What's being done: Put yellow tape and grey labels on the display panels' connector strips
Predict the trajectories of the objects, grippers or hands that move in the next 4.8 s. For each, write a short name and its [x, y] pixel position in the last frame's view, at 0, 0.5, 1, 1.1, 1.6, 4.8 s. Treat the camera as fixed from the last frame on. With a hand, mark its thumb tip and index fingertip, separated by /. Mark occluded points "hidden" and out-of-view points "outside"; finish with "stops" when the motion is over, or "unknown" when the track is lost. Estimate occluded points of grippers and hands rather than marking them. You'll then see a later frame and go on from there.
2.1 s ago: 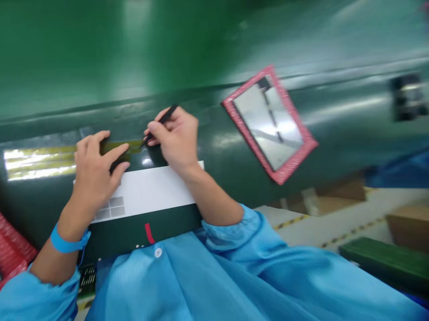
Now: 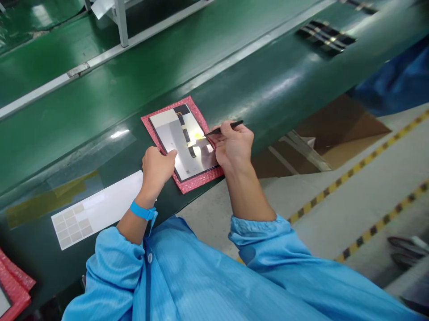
black tweezers: [224, 128] [253, 143] [258, 132] [264, 129] [206, 152] [182, 163]
display panel on pink bubble wrap: [182, 143] [155, 164] [175, 148] [175, 148] [156, 153] [166, 158]
small piece of yellow tape: [199, 136] [227, 148] [221, 139] [221, 137] [185, 162] [167, 181]
left hand: [173, 151]/[168, 156] [144, 157]/[151, 148] [174, 101]/[184, 99] [166, 113]/[169, 114] [147, 176]/[146, 166] [172, 203]/[164, 181]
right hand: [221, 117]/[225, 127] [255, 131]/[256, 142] [263, 119]/[261, 132] [259, 113]/[264, 123] [200, 143]/[207, 147] [172, 161]/[179, 157]

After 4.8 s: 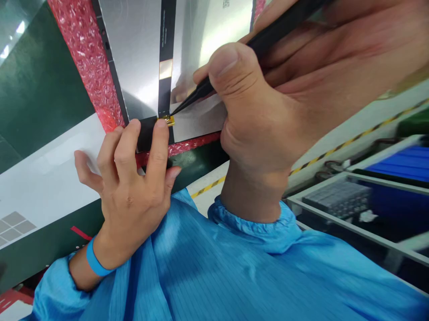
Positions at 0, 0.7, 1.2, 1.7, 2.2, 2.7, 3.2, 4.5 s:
black tweezers: [251, 49] [300, 39] [287, 47] [94, 154] [7, 212] [10, 207] [176, 62] [211, 50]
display panel on pink bubble wrap: [178, 49] [175, 42] [167, 16] [175, 36] stops
small piece of yellow tape: [168, 120] [170, 127] [171, 132] [171, 132] [171, 132] [171, 132] [171, 132] hidden
small grey label: hidden hidden hidden hidden [19, 234] [25, 236] [121, 146] [160, 135]
left hand: [179, 169]/[167, 123] [172, 162]/[170, 118] [179, 164]/[165, 124] [52, 220]/[23, 201] unknown

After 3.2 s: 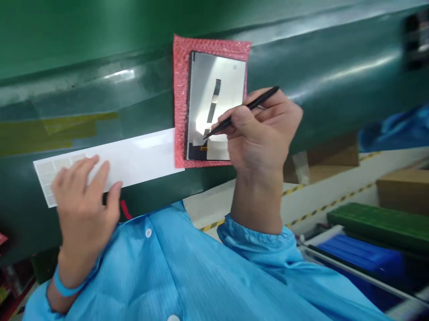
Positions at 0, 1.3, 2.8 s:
small grey label: [198, 139] [212, 144] [210, 144]
left hand: [120, 184]/[118, 164] [192, 156]/[194, 144] [191, 158]/[204, 147]

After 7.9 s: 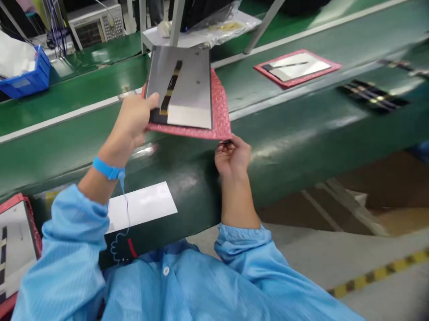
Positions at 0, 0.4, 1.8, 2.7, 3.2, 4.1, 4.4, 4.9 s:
black tweezers: [227, 144] [224, 147] [125, 180] [125, 179] [125, 180] [124, 179] [125, 180] [195, 175]
display panel on pink bubble wrap: [182, 91] [179, 174] [180, 178] stops
small piece of yellow tape: hidden hidden [119, 196] [119, 196] [119, 196] [119, 196] [118, 198] [185, 195]
left hand: [157, 100]/[160, 104] [169, 187]/[169, 191] [113, 204]/[115, 194] [113, 203]/[115, 194] [114, 203]/[116, 194] [114, 203]/[116, 194] [113, 202]/[115, 193] [147, 214]/[151, 204]
right hand: [225, 133]/[224, 140] [224, 137]/[229, 144] [119, 180]/[126, 179] [116, 181]/[127, 178] [115, 181]/[127, 178] [115, 180]/[125, 178] [115, 179]/[127, 177] [184, 174]/[195, 173]

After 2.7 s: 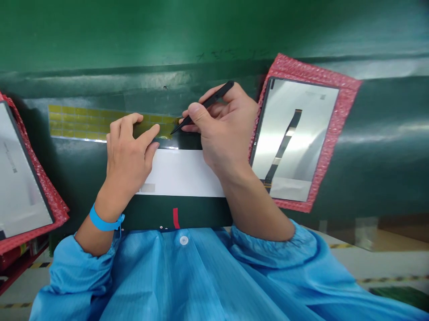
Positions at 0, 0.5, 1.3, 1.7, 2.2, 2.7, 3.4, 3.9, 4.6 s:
black tweezers: [202, 106] [203, 107] [199, 105] [211, 105] [378, 138] [385, 147] [375, 149] [378, 149] [408, 149]
small piece of yellow tape: [166, 135] [166, 135] [165, 135] [170, 138] [297, 166] [308, 174] [305, 174] [310, 174] [274, 172]
left hand: [152, 143]/[158, 129] [152, 144]/[159, 130] [153, 144]/[159, 131] [151, 142]/[156, 128] [226, 180]/[245, 166] [253, 187]/[265, 176] [252, 189]/[270, 177] [255, 191]/[277, 177] [266, 195]/[272, 172]
right hand: [183, 103]/[201, 104] [184, 103]/[202, 105] [179, 102]/[196, 104] [200, 95]/[209, 103] [368, 129]/[356, 134] [364, 140]/[358, 148] [344, 142]/[361, 151] [346, 140]/[367, 152] [371, 138]/[382, 159]

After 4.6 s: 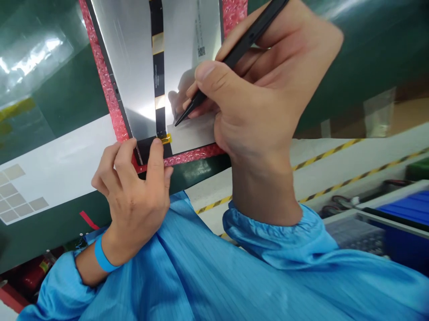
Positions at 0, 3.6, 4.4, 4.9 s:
black tweezers: [231, 59] hidden [2, 167] [33, 149]
small piece of yellow tape: [165, 139] [156, 156] stops
left hand: [166, 169]/[160, 142] [71, 179]/[88, 176] [33, 206]/[34, 190] [48, 197]/[32, 180]

